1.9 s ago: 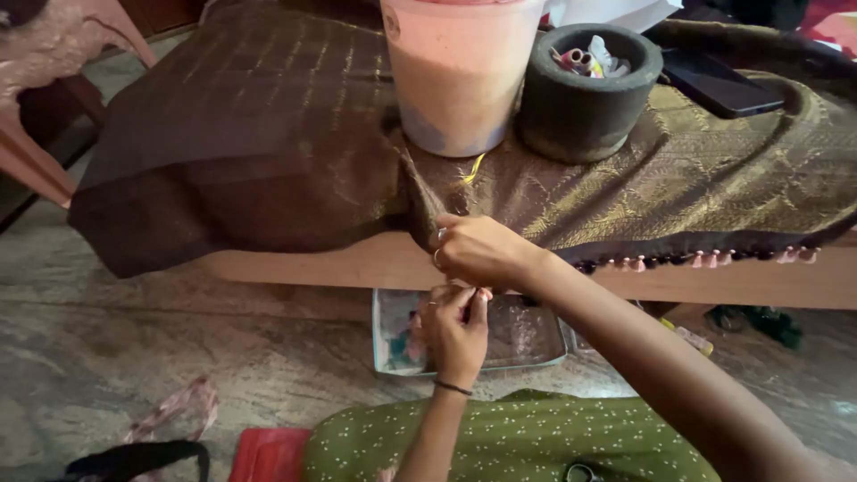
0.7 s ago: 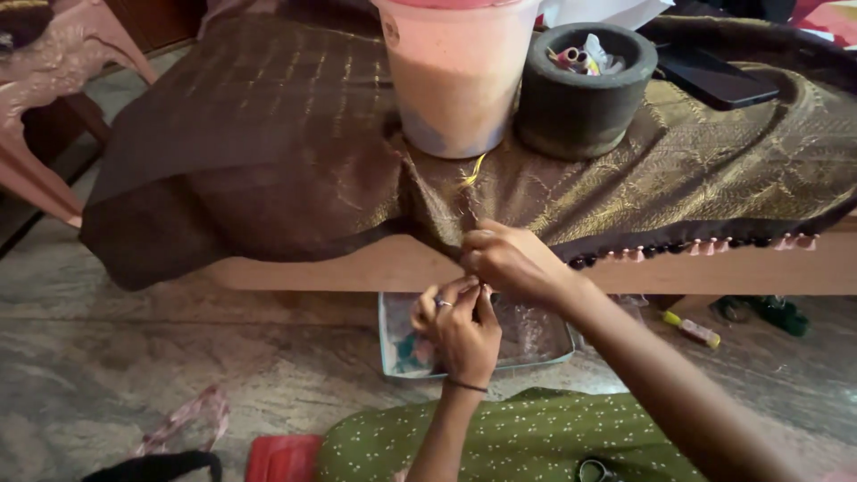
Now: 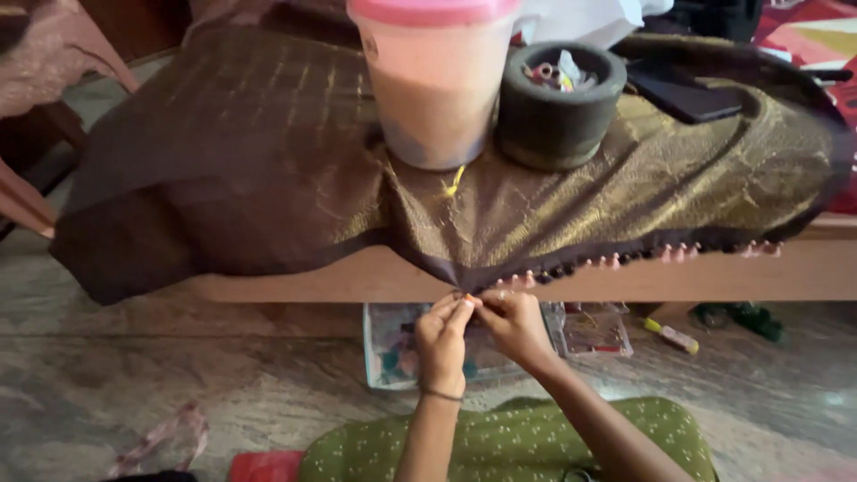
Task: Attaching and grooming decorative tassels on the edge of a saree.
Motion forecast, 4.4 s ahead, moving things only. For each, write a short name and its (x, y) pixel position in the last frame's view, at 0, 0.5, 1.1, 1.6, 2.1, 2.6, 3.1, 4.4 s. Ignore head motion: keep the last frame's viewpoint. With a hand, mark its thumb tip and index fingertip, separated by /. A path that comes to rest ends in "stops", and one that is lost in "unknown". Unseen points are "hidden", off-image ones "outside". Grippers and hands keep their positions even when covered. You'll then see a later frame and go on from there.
dark tassel thread bundle: hidden hidden (467, 324) (453, 310) (472, 317) (475, 322) (476, 318) (479, 309)
left hand: (467, 302)/(478, 303) (474, 308)/(471, 305) (467, 300)/(476, 303) (468, 296)/(463, 301) (474, 296)/(469, 303) (483, 299)/(474, 304) (471, 294)/(473, 284) (475, 289)/(472, 286)
right hand: (476, 305)/(476, 302) (460, 287)/(458, 281) (479, 313)/(472, 303) (481, 301)/(475, 288) (497, 297)/(496, 290) (492, 299)/(485, 296) (486, 290)/(479, 291) (491, 295)/(487, 285)

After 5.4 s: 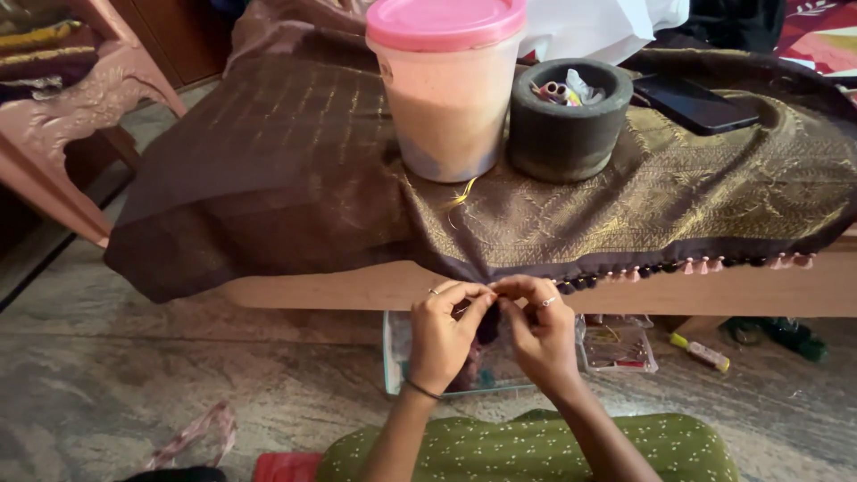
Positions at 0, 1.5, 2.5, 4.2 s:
brown and gold saree: (442, 201) (442, 194) (444, 199) (437, 181)
dark tassel thread bundle: (489, 321) (492, 314) (500, 319) (482, 295)
left hand: (488, 296)/(487, 289) (488, 288)/(489, 290) (492, 274)/(494, 295) (466, 293)/(468, 294)
right hand: (507, 299)/(502, 286) (501, 299)/(497, 295) (512, 288)/(515, 284) outside

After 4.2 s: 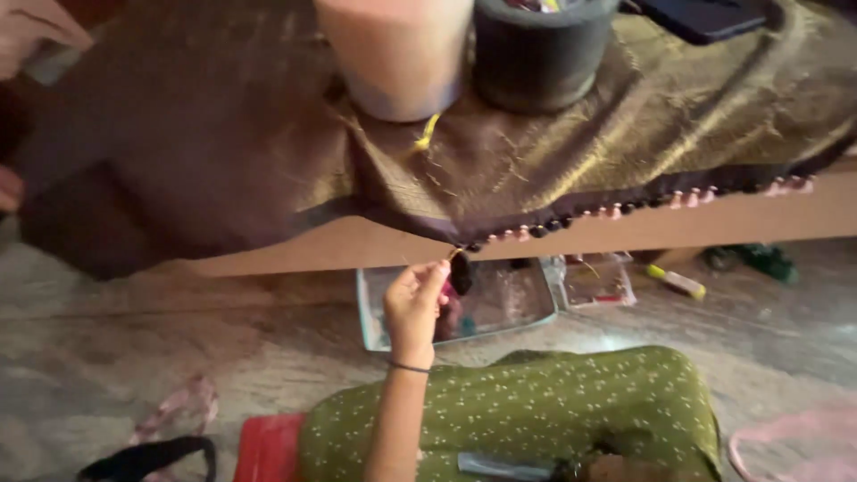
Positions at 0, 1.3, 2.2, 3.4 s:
brown and gold saree: (402, 147) (419, 160) (408, 160) (408, 171)
black-handled scissors: (568, 471) (548, 353) (563, 345) (544, 303)
dark tassel thread bundle: (459, 273) (456, 279) hidden (454, 301)
left hand: (441, 272)/(444, 272) (445, 279)/(448, 281) (456, 257)/(454, 251) (457, 295)/(468, 300)
right hand: outside (599, 400)/(588, 403) (609, 387)/(609, 386) (578, 359)/(581, 318)

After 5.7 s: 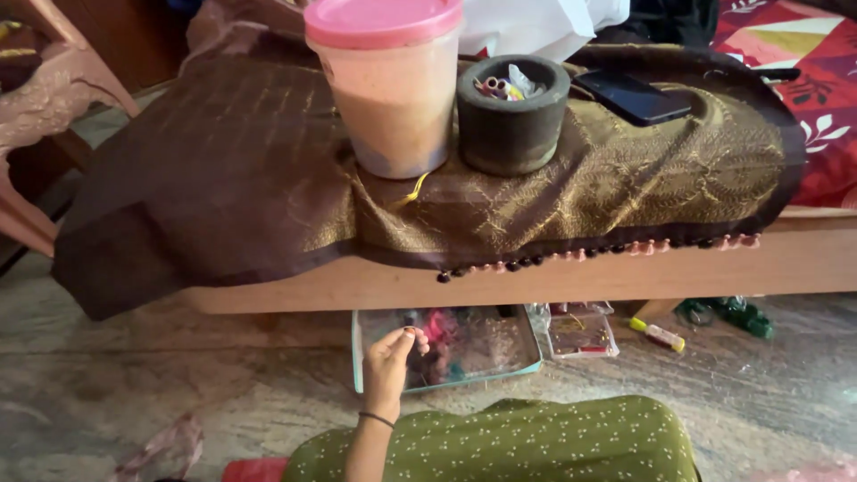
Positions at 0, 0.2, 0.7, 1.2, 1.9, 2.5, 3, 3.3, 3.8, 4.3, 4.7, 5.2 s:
brown and gold saree: (408, 194) (408, 194) (408, 194) (408, 194) (399, 202) (394, 203) (393, 200) (396, 204) (407, 210) (386, 218) stops
dark tassel thread bundle: (414, 351) (417, 355) (430, 361) (509, 432) (496, 432) (495, 428) (494, 425) (489, 427) (453, 365) (453, 337) (448, 335) (450, 347)
left hand: (411, 332)/(423, 336) (415, 332)/(427, 335) (420, 331)/(435, 333) (403, 346)/(392, 348) (438, 299)/(438, 298) (441, 301)/(443, 297) (436, 305)/(439, 299) (438, 304)/(442, 300) (426, 298)/(423, 309) (424, 307)/(421, 316) stops

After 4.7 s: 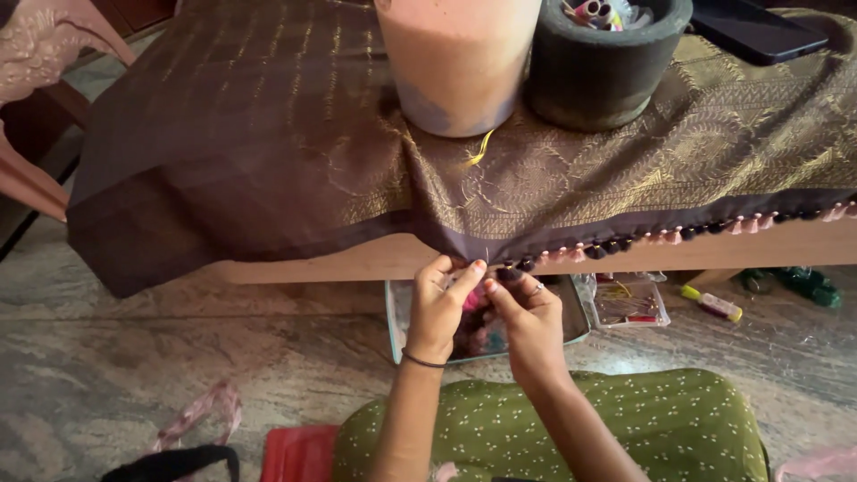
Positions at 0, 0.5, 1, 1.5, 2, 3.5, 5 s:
brown and gold saree: (451, 161) (450, 161) (453, 160) (457, 160) (444, 169) (467, 160) (473, 155)
dark tassel thread bundle: (498, 295) (498, 306) (499, 303) (492, 302) (489, 300) (515, 282) (507, 287)
left hand: (478, 264)/(478, 273) (477, 264)/(477, 272) (479, 262)/(480, 273) (489, 264)/(484, 277) (483, 250)/(491, 290) (514, 262)/(527, 264) (510, 273)/(496, 282)
right hand: (491, 285)/(487, 278) (494, 297)/(488, 289) (495, 295)/(490, 285) (510, 280)/(533, 255) (494, 286)/(489, 280) (536, 219)/(535, 218) (511, 261)/(502, 268)

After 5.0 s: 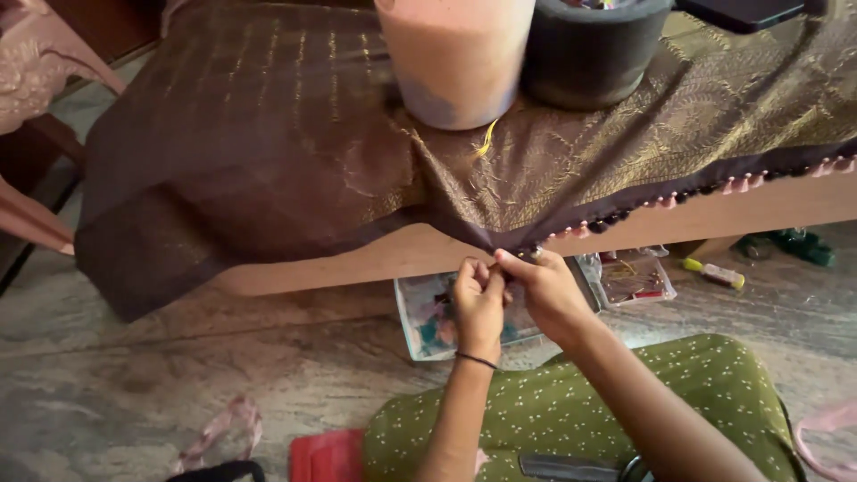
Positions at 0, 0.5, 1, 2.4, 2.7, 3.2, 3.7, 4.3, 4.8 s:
translucent comb: (568, 469) (568, 469) (561, 475) (580, 292) (593, 325) (596, 292) (575, 397) hidden hidden
left hand: (502, 267)/(489, 277) (500, 257)/(506, 268) (490, 255)/(499, 263) (492, 259)/(501, 266) (489, 261)/(500, 271) (495, 257)/(494, 280) (493, 261)/(504, 266) (476, 264)/(480, 260) (500, 261)/(502, 273)
right hand: (502, 255)/(494, 262) (501, 285)/(499, 278) (566, 479)/(557, 454) (561, 301)/(535, 282) (557, 307)/(556, 316) (544, 278)/(530, 283) (545, 369)/(539, 367) (495, 272)/(481, 280) (532, 287)/(522, 272)

